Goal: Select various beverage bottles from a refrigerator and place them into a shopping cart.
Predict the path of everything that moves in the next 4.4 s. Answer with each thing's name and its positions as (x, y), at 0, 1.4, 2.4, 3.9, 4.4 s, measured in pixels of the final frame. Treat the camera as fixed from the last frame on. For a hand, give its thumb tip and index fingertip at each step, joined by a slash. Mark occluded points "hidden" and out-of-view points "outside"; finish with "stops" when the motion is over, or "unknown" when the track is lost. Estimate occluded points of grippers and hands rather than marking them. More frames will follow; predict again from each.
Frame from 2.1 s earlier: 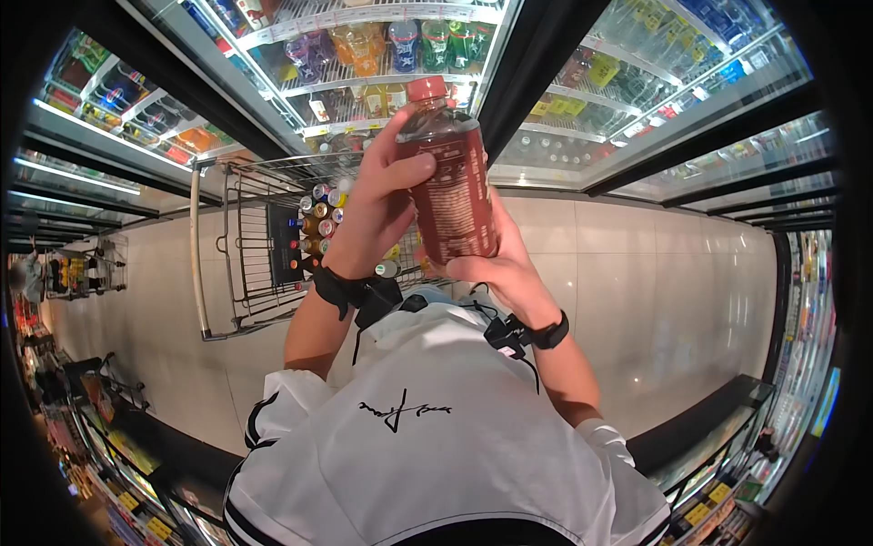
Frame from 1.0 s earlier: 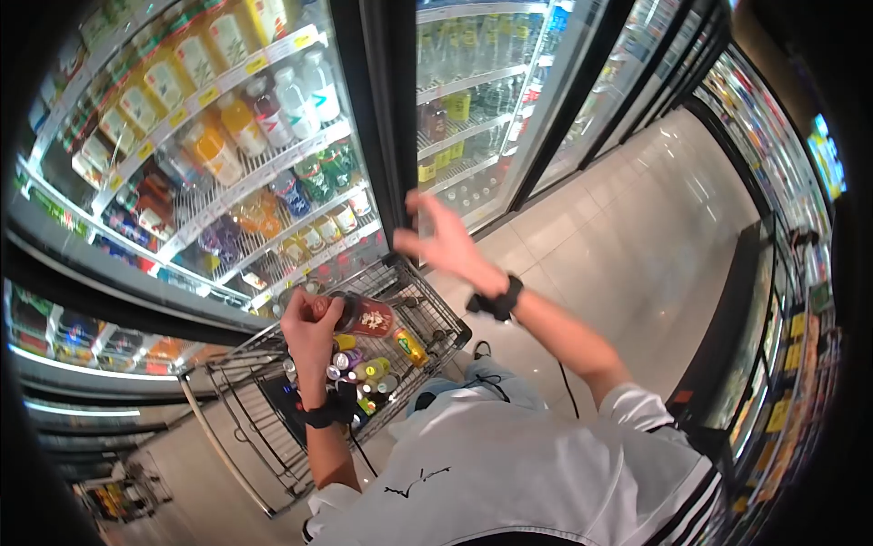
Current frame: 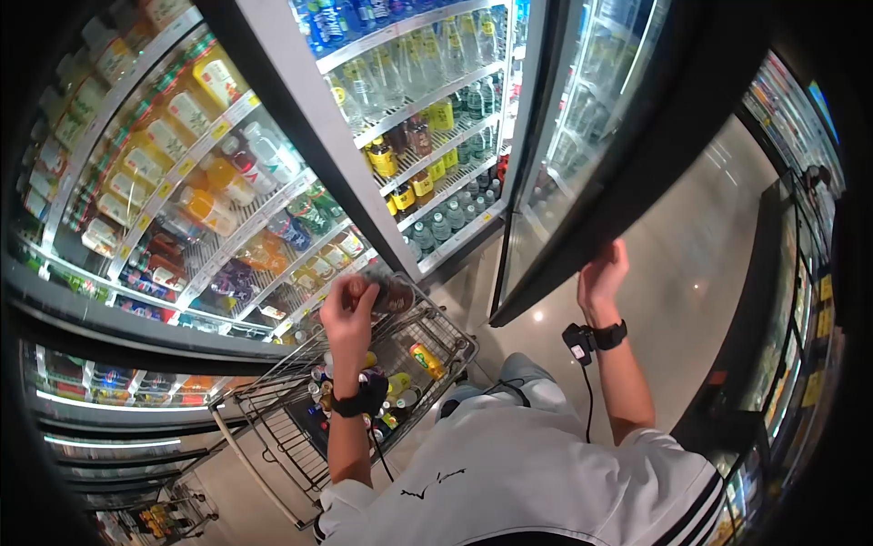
red-label tea bottle: (382, 293) (426, 133) (414, 148) stops
yellow-label pear drink bottle: (397, 384) (397, 384) (397, 384) (387, 376) (373, 366)
black-framed glass fridge door: (593, 150) (648, 149) (573, 134) (477, 160) (477, 160)
left hand: (372, 296)/(361, 291) (408, 125)/(398, 121) (420, 328)/(419, 330) (389, 372)/(382, 373) (343, 352)/(341, 335)
right hand: (602, 224)/(587, 222) (706, 228)/(702, 237) (577, 227)/(561, 217) (449, 329)/(443, 318) (417, 340)/(382, 334)

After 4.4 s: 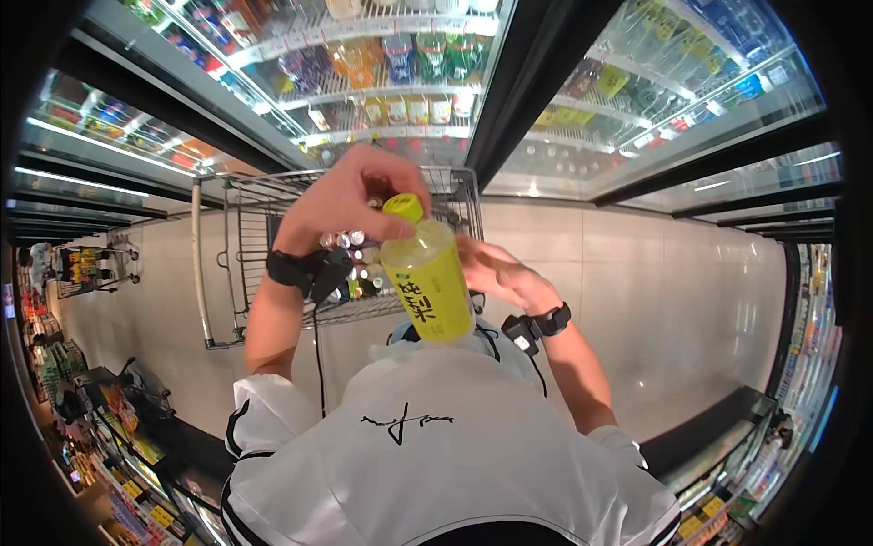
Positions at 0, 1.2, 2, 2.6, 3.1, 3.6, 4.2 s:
yellow-label pear drink bottle: (426, 273) (585, 339) (589, 324) (597, 309) (582, 296) (576, 304) (550, 329)
left hand: (401, 234)/(409, 211) (552, 217)/(570, 241) (563, 241)/(565, 213) (544, 224)/(566, 205) (533, 217)/(553, 195) (515, 222)/(550, 206) (515, 225)/(535, 218)
right hand: (482, 273)/(440, 232) (551, 352)/(542, 293) (534, 362)/(565, 273) (528, 345)/(610, 270) (518, 337)/(592, 255) (514, 335)/(600, 267) (564, 362)/(516, 285)

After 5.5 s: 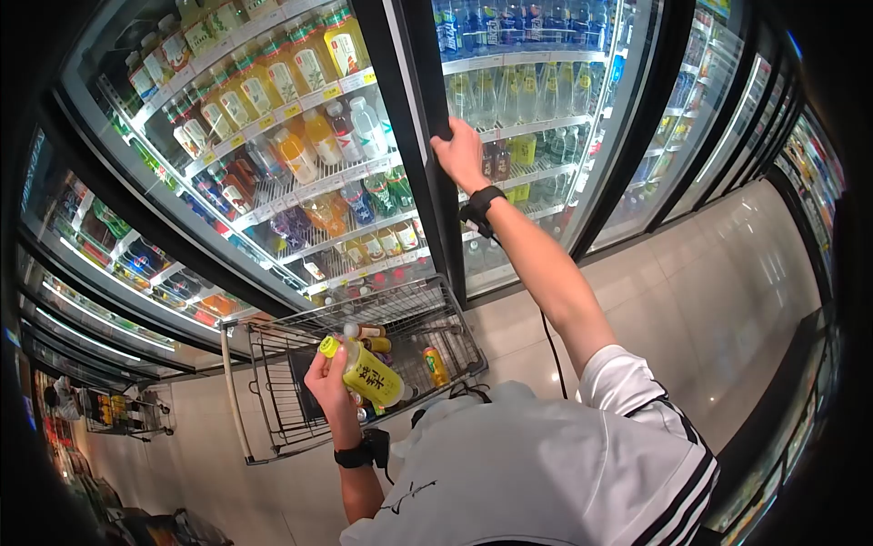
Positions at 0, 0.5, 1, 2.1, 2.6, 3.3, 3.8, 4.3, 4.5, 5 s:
yellow-label pear drink bottle: (366, 373) (413, 306) (541, 168) (521, 157) stops
black-framed glass fridge door: (525, 136) (627, 176) (703, 230) (697, 235) (695, 238) (532, 158) (501, 156) (517, 233) stops
left hand: (341, 344)/(342, 336) (419, 281)/(409, 275) (550, 166)/(543, 156) (521, 143)/(518, 135) (547, 196)/(543, 178) (384, 391)/(379, 399) (372, 403)/(373, 412) (375, 410)/(371, 414) (377, 418)/(371, 421) (388, 418)/(380, 423)
right hand: (437, 135)/(448, 125) (580, 253)/(579, 232) (734, 348)/(734, 349) (742, 346)/(740, 346) (730, 361)/(734, 357) (508, 188)/(505, 182) (437, 176)/(447, 153) (474, 386)/(460, 367) (479, 384)/(471, 372) (494, 390)/(485, 375)

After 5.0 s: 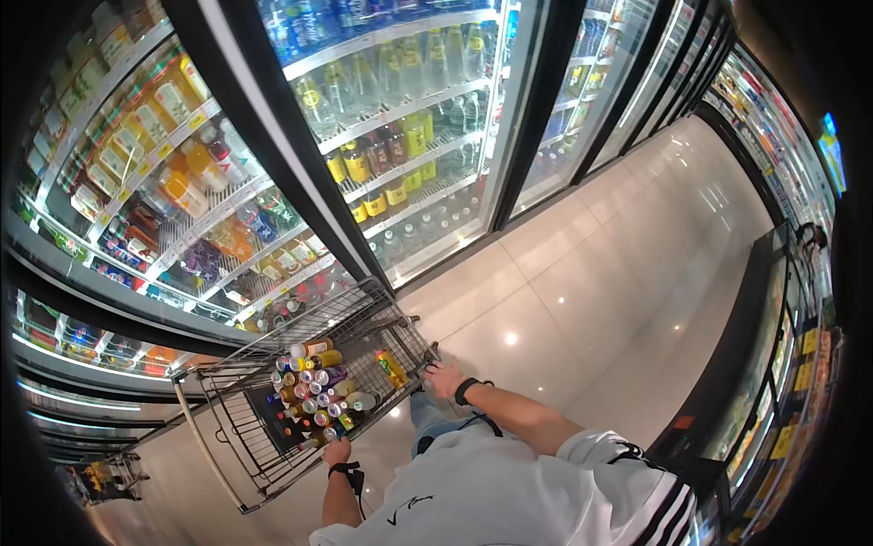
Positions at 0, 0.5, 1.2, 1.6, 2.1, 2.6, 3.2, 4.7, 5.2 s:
green-label water bottle: (362, 401) (362, 401) (362, 401) (399, 413) (390, 411) (369, 372) (446, 362) (422, 350) (420, 354)
wire shopping cart: (307, 389) (332, 393) (341, 388) (343, 385) (338, 387) (341, 408) stops
left hand: (343, 435)/(338, 440) (367, 441)/(362, 447) (385, 407)/(383, 406) (382, 412)/(382, 413) (385, 402)/(378, 397) (379, 390)/(366, 379) (461, 370)/(467, 343) (450, 426)/(457, 374) (455, 437)/(463, 383)
right hand: (437, 386)/(425, 373) (473, 396)/(451, 374) (475, 397)/(444, 374) (474, 394)/(442, 373) (476, 395)/(445, 375) (452, 395)/(436, 365) (533, 402)/(488, 425) (507, 463)/(486, 410) (503, 466)/(483, 410)

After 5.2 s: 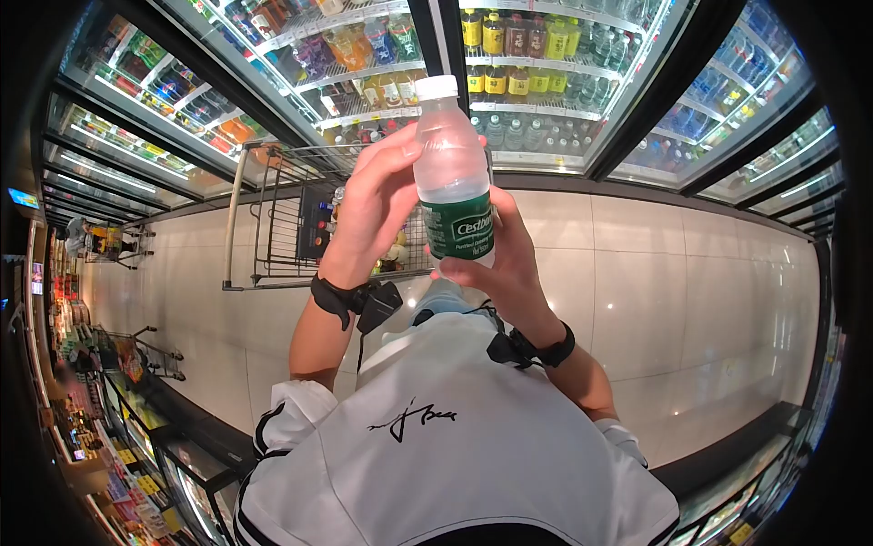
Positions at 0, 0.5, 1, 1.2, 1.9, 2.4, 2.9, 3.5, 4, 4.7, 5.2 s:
green-label water bottle: (454, 177) (458, 196) (441, 185) (442, 182) (442, 179) (449, 184) (448, 170) (440, 161) (392, 122) (359, 84) (333, 113)
black-framed glass fridge door: (555, 75) (555, 75) (555, 75) (555, 75) (555, 75) (555, 75) (555, 75) (555, 75) (555, 75) (555, 75) outside
left hand: (415, 137)/(460, 120) (428, 151)/(462, 127) (435, 147)/(425, 123) (428, 143)/(426, 121) (427, 140)/(434, 112) (439, 145)/(437, 119) (443, 150)/(449, 113) (445, 128)/(428, 103) (360, 74)/(377, 70) (347, 69)/(340, 70) (331, 82)/(321, 90)
right hand: (446, 262)/(466, 183) (516, 220)/(413, 215) (490, 223)/(415, 219) (481, 242)/(420, 214) (475, 253)/(424, 217) (486, 257)/(428, 216) (437, 240)/(487, 156) (444, 221)/(507, 143) (403, 155)/(431, 102) (432, 3)/outside outside

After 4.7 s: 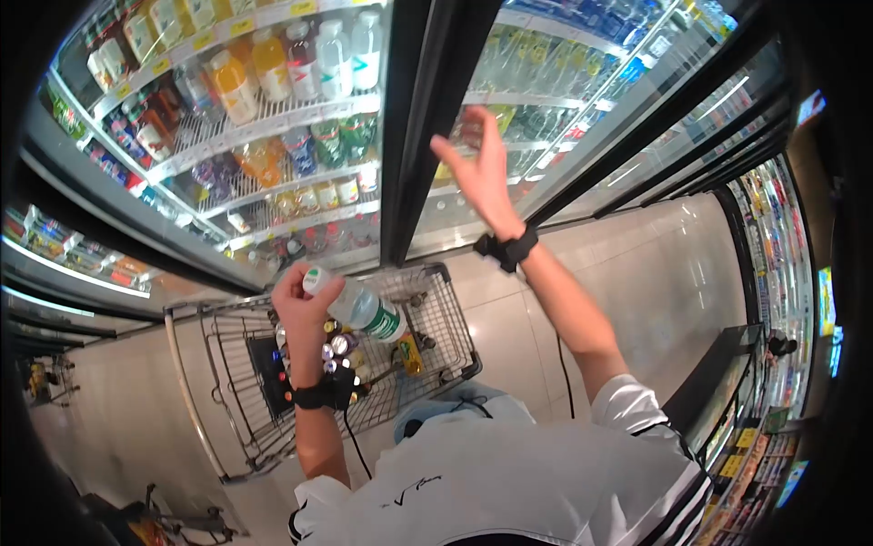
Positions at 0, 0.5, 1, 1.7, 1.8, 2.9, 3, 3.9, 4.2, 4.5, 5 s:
green-label water bottle: (359, 306) (355, 367) (347, 411) (343, 360) (339, 361) (345, 363) (342, 366) (495, 199) (525, 142) (518, 134) (520, 129)
black-framed glass fridge door: (552, 102) (530, 142) (503, 136) (503, 136) (503, 136) (524, 115) (528, 118) (659, 239) stops
wire shopping cart: (331, 362) (331, 362) (331, 362) (308, 367) (303, 367) (282, 357) stops
left hand: (336, 286)/(323, 286) (335, 325)/(321, 334) (314, 375)/(310, 375) (317, 327)/(315, 328) (311, 327)/(310, 328) (300, 321)/(299, 326) (299, 326)/(299, 331) (515, 171)/(503, 166) (536, 136)/(525, 128) (529, 130)/(523, 120) (529, 119)/(518, 108)
right hand: (431, 167)/(461, 133) (429, 114)/(438, 94) (439, 184)/(453, 165) (434, 335)/(429, 311) (427, 334)/(423, 309) (423, 140)/(438, 121) (424, 139)/(435, 120) (649, 342)/(638, 351) (669, 347)/(661, 360) (679, 339)/(668, 348) (684, 325)/(677, 332)

